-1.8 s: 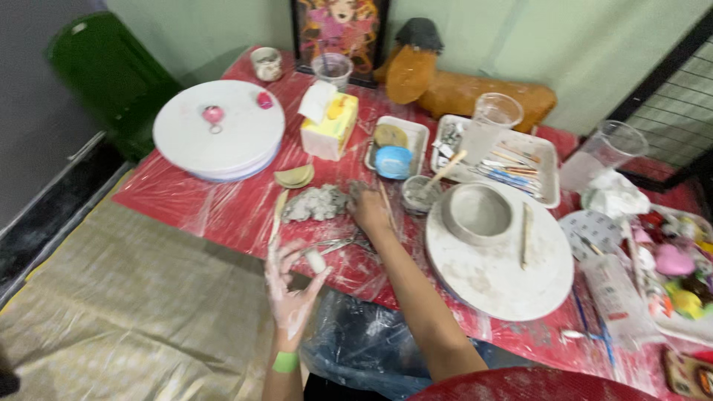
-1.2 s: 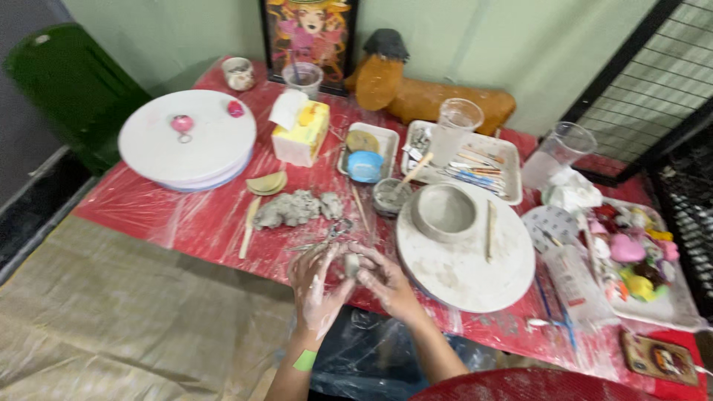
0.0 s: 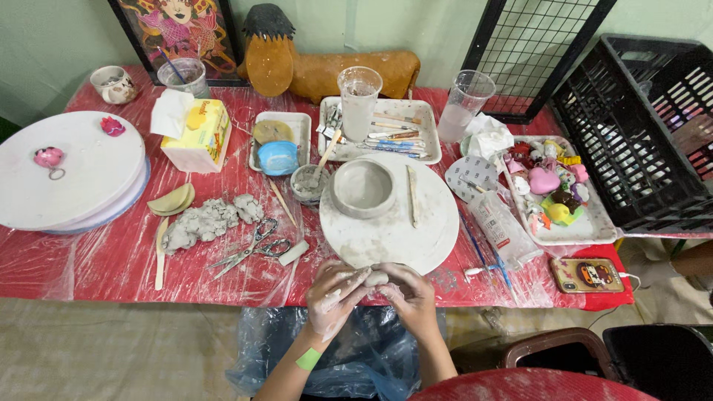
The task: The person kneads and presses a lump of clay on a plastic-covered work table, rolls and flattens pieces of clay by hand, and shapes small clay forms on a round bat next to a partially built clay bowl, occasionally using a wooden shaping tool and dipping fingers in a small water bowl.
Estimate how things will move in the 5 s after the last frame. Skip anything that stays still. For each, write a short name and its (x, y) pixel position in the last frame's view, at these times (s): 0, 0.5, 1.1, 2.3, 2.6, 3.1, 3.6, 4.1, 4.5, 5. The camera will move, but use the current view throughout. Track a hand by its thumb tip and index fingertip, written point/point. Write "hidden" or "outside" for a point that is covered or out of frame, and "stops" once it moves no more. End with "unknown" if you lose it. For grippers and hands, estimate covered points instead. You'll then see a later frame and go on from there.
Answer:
smooth oval lump of grey clay: (377, 277) (381, 270) (380, 274) (386, 206) (374, 184) (369, 184) (351, 231) (233, 256) (268, 261) (329, 288)
left hand: (369, 288)/(366, 270) (377, 278)/(376, 265) (373, 280)/(375, 269) (365, 270)/(350, 238) (363, 272)/(350, 240) (363, 273)/(354, 241) (346, 257)/(335, 231) (245, 262)/(229, 247) (274, 268)/(255, 251) (336, 302)/(329, 266)
right hand: (381, 288)/(383, 270) (388, 282)/(390, 265) (391, 283)/(395, 271) (394, 214)/(394, 191) (365, 194)/(363, 171) (372, 190)/(370, 170) (361, 236)/(359, 219) (286, 228)/(280, 215) (280, 264)/(269, 245) (336, 285)/(321, 272)

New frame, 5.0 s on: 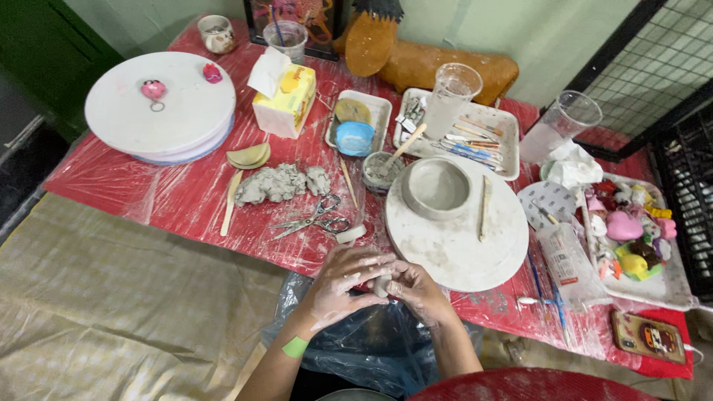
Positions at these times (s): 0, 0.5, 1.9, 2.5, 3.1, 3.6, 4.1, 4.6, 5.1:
smooth oval lump of grey clay: (381, 286) (395, 293) (406, 313) hidden hidden hidden hidden hidden (412, 282)
left hand: (385, 303)/(390, 266) (402, 308)/(402, 275) (396, 288)/(414, 253) (376, 314)/(414, 258) (375, 289)/(416, 234) (395, 293)/(433, 227) (382, 292)/(432, 240) (375, 288)/(405, 227) (411, 277)/(415, 235)
right hand: (388, 285)/(373, 268) (402, 295)/(386, 278) (427, 340)/(438, 253) (387, 381)/(407, 279) (411, 367)/(456, 294) (438, 346)/(464, 275) (459, 349)/(482, 249) (467, 325)/(452, 239) (455, 284)/(474, 247)

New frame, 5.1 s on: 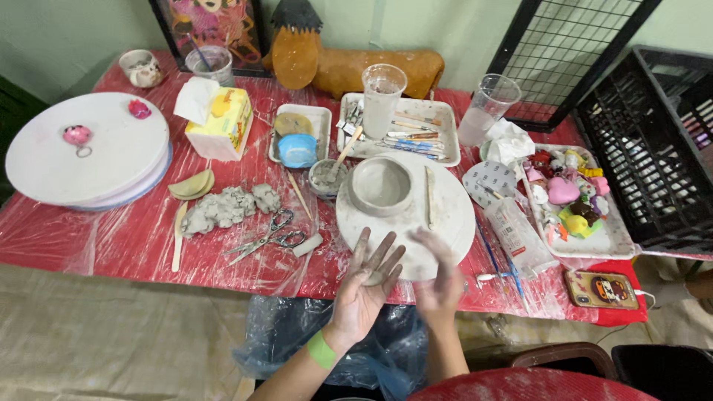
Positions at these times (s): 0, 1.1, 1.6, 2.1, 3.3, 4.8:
smooth oval lump of grey clay: (373, 278) (383, 287) (385, 287) (377, 295) (370, 297) (372, 286)
left hand: (369, 274)/(370, 233) (378, 302)/(376, 286) (378, 312)/(388, 283) (382, 310)/(376, 270) (372, 315)/(368, 267) (375, 304)/(376, 268)
right hand: (410, 272)/(424, 234) (386, 292)/(384, 274) (376, 304)/(379, 266) (379, 313)/(370, 282) (379, 306)/(364, 286) (377, 293)/(372, 272)

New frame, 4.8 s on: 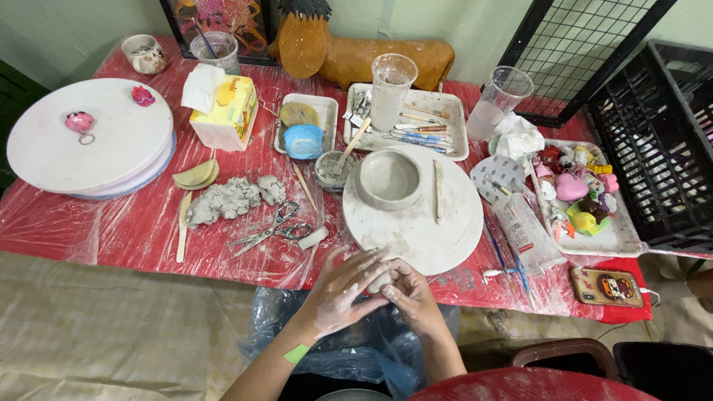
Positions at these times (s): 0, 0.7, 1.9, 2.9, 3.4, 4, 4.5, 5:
smooth oval lump of grey clay: (379, 282) (388, 282) (382, 278) (243, 262) (236, 259) (257, 248) (387, 243) (390, 245)
small piece of grey clay: hidden hidden hidden hidden hidden (291, 171) (442, 256) (434, 254)
left hand: (382, 300)/(384, 264) (377, 292)/(383, 273) (382, 285)/(380, 248) (261, 264)/(245, 250) (251, 263)/(237, 249) (261, 255)/(251, 234) (389, 252)/(382, 234) (392, 259)/(384, 236)
right hand: (384, 288)/(378, 267) (384, 293)/(388, 263) (413, 276)/(413, 207) (289, 171)/(290, 163) (275, 187)/(259, 171) (289, 170)/(283, 161) (434, 254)/(428, 248) (432, 258)/(429, 247)

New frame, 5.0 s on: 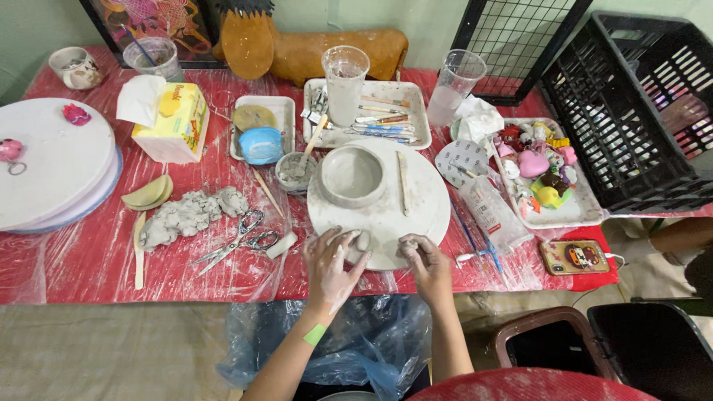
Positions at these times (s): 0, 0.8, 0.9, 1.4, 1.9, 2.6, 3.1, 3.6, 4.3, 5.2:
small piece of grey clay: (409, 244) (399, 242) (402, 240) (407, 240) (404, 240) (403, 245) (404, 248) (380, 272) (367, 276) hidden
left hand: (366, 255)/(355, 232) (371, 257)/(370, 228) (371, 256)/(370, 229) (369, 264)/(368, 236) (371, 260)/(356, 226) (368, 263)/(369, 241) (369, 268)/(357, 231) (374, 281)/(372, 267) (362, 294)/(352, 259) (293, 288)/(332, 230)
right hand: (406, 248)/(403, 238) (396, 245)/(397, 232) (398, 244)/(398, 231) (374, 257)/(380, 235) (400, 249)/(399, 234) (404, 246)/(402, 237) (400, 250)/(405, 241) (383, 281)/(381, 266) (362, 289)/(366, 267) (333, 358)/(335, 263)

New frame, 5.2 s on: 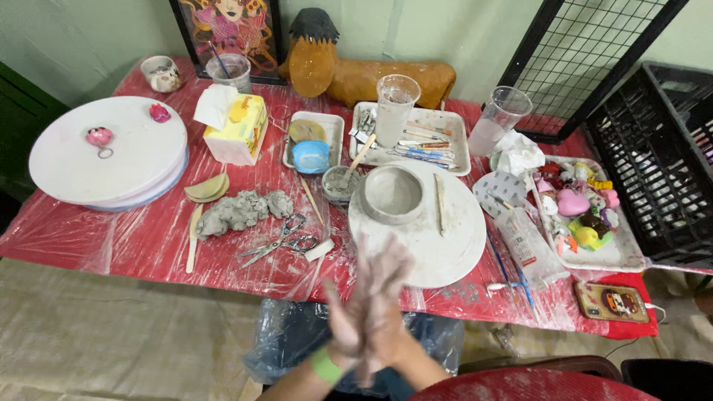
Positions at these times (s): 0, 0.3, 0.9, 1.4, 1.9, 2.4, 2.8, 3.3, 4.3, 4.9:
small piece of grey clay: hidden hidden hidden hidden hidden (399, 297) (401, 304) (398, 301) (399, 271) (412, 280)
left hand: (333, 298)/(375, 247) (319, 284)/(363, 236) (332, 301)/(368, 241) (345, 314)/(373, 241) (398, 305)/(396, 259) (393, 299)/(395, 257) (397, 312)/(399, 293) (399, 309)/(397, 291) (397, 283)/(399, 257) (409, 293)/(409, 269)
right hand: (360, 373)/(372, 279) (347, 387)/(364, 279) (379, 355)/(398, 262) (412, 331)/(427, 256) (451, 281)/(465, 243) (404, 307)/(410, 293) (408, 314)/(411, 299) (408, 308)/(412, 300) (421, 287)/(417, 272) (415, 288)/(412, 273)

